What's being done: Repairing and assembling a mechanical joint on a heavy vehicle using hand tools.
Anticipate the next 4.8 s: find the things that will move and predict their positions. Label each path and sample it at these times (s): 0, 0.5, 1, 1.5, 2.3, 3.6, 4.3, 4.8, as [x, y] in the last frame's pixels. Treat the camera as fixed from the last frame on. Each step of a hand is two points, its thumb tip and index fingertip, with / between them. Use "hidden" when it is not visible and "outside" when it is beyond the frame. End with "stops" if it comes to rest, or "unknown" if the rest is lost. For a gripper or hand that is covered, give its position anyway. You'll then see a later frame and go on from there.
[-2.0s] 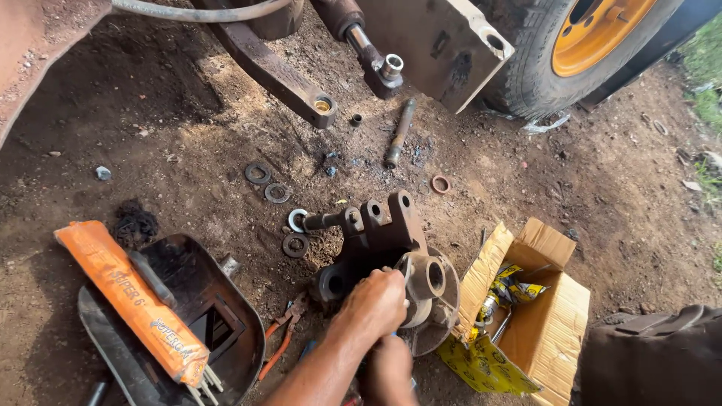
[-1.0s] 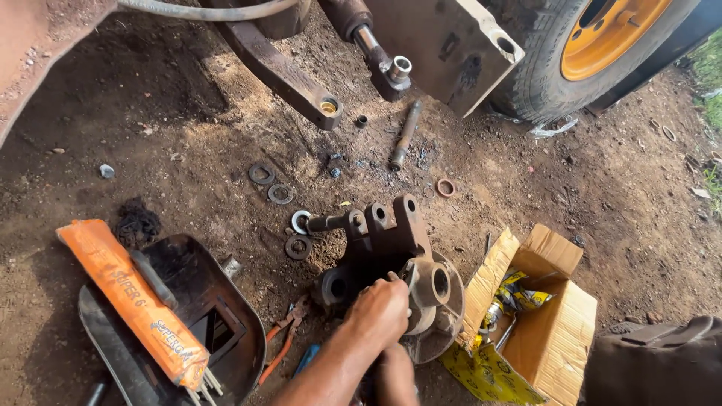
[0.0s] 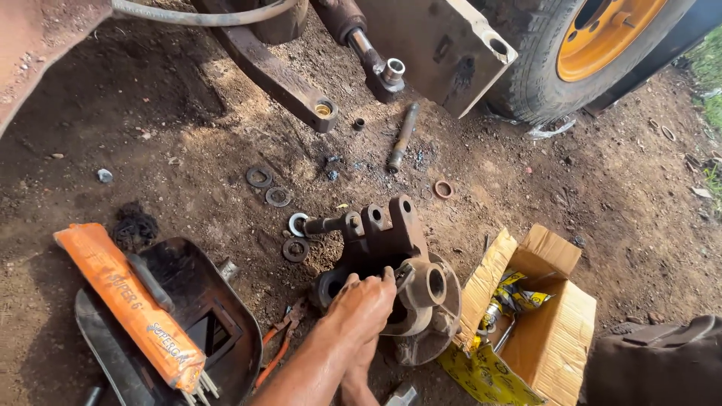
blue-handled pliers: [393, 293] [392, 293] [393, 317] [393, 313] [387, 286] [393, 287] [412, 313] [389, 319]
left hand: [374, 299]/[388, 269] [380, 306]/[384, 280] [398, 307]/[386, 301] [397, 302]/[385, 302] [383, 299]/[385, 258] [383, 296]/[384, 262] [387, 271]/[384, 277] [388, 277]/[385, 291]
right hand: [348, 374]/[333, 369] [358, 327]/[348, 324] [368, 340]/[361, 343] [375, 345]/[365, 351] [369, 305]/[351, 302] [363, 330]/[352, 327] [441, 325]/[418, 307] [382, 346]/[371, 330]

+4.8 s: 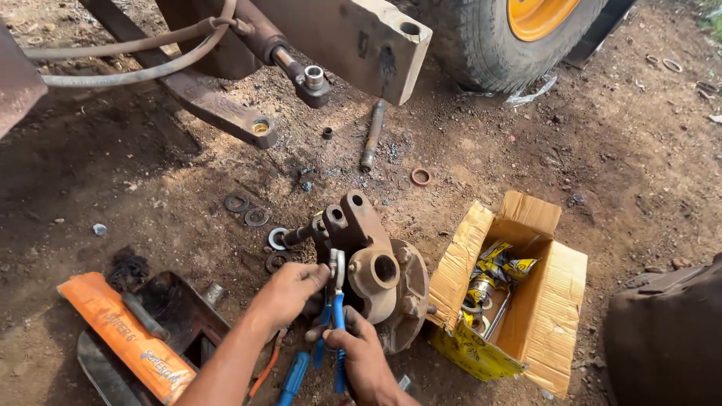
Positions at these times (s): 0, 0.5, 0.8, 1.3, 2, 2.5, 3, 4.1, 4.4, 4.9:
blue-handled pliers: [335, 310] [333, 309] [335, 301] [343, 300] [358, 314] [355, 299] [347, 281] [357, 283] [344, 314] [341, 286]
left hand: [328, 271]/[333, 285] [339, 301]/[329, 285] [338, 299]/[327, 287] [342, 299]/[329, 299] [361, 287]/[354, 298] [353, 296]/[351, 298] [335, 297]/[337, 286] [354, 298]/[355, 291] [348, 294]/[350, 292] [331, 296]/[331, 282]
right hand: [327, 336]/[321, 324] [321, 326]/[319, 309] [321, 311]/[322, 296] [323, 313]/[339, 303] [352, 331]/[350, 337] [331, 325]/[323, 330] [337, 324]/[328, 330] [330, 316]/[317, 321] [325, 326]/[309, 338] [312, 320]/[298, 325]

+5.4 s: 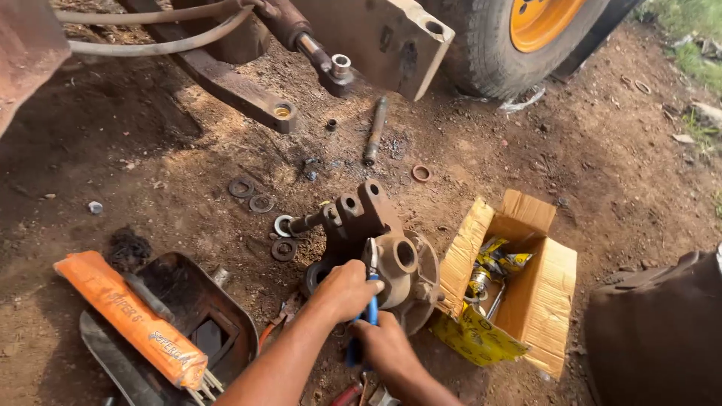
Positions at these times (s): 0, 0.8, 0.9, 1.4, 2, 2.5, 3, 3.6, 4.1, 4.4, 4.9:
blue-handled pliers: [369, 298] [369, 291] [371, 302] [369, 274] [367, 274] [368, 281] [396, 292] [502, 220] [349, 291] [357, 285] [358, 279]
left hand: [381, 287]/[362, 292] [375, 285]/[357, 269] [381, 285]/[361, 284] [376, 282]/[363, 272] [373, 287]/[357, 274] [371, 288]/[358, 262] [368, 261]/[356, 277] [369, 254]/[365, 256] [322, 248]/[324, 262] [361, 285]/[341, 268] [360, 289]/[348, 263]
right hand: [356, 328]/[354, 335] [348, 310]/[338, 308] [354, 315]/[349, 322] [353, 304]/[339, 301] [348, 307]/[339, 297] [345, 315]/[339, 308] [402, 302]/[377, 306] [485, 253]/[473, 231] [345, 332]/[344, 327] [342, 317]/[333, 308] [342, 304]/[337, 312]

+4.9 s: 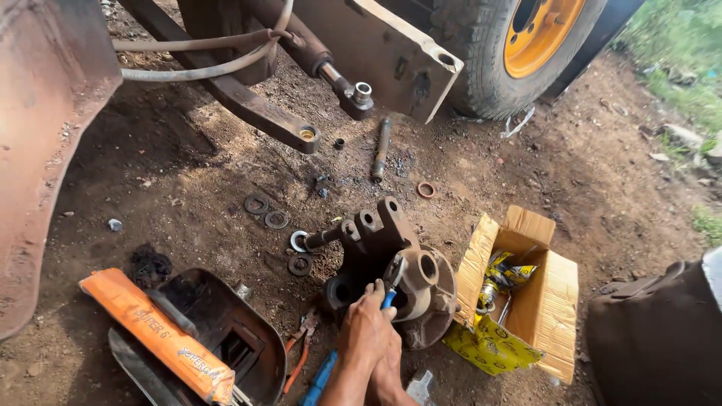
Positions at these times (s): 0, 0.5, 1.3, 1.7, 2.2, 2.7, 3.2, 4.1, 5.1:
blue-handled pliers: [387, 298] [397, 297] [403, 295] [423, 292] [423, 289] [419, 282] [415, 284] [410, 275] [423, 290]
left hand: [392, 308]/[378, 282] [392, 308]/[378, 278] [391, 294]/[387, 273] [423, 293]/[416, 298] [424, 288]/[421, 304] [405, 291]/[397, 271] [415, 294]/[421, 306] [400, 281]/[389, 268] [413, 281]/[399, 291]
right hand: [371, 322]/[366, 331] [375, 335]/[381, 330] [397, 320]/[388, 331] [426, 344]/[418, 352] [429, 311]/[421, 324] [424, 345]/[419, 352] [405, 315]/[407, 318] [407, 357]/[399, 365] [440, 296]/[434, 298]

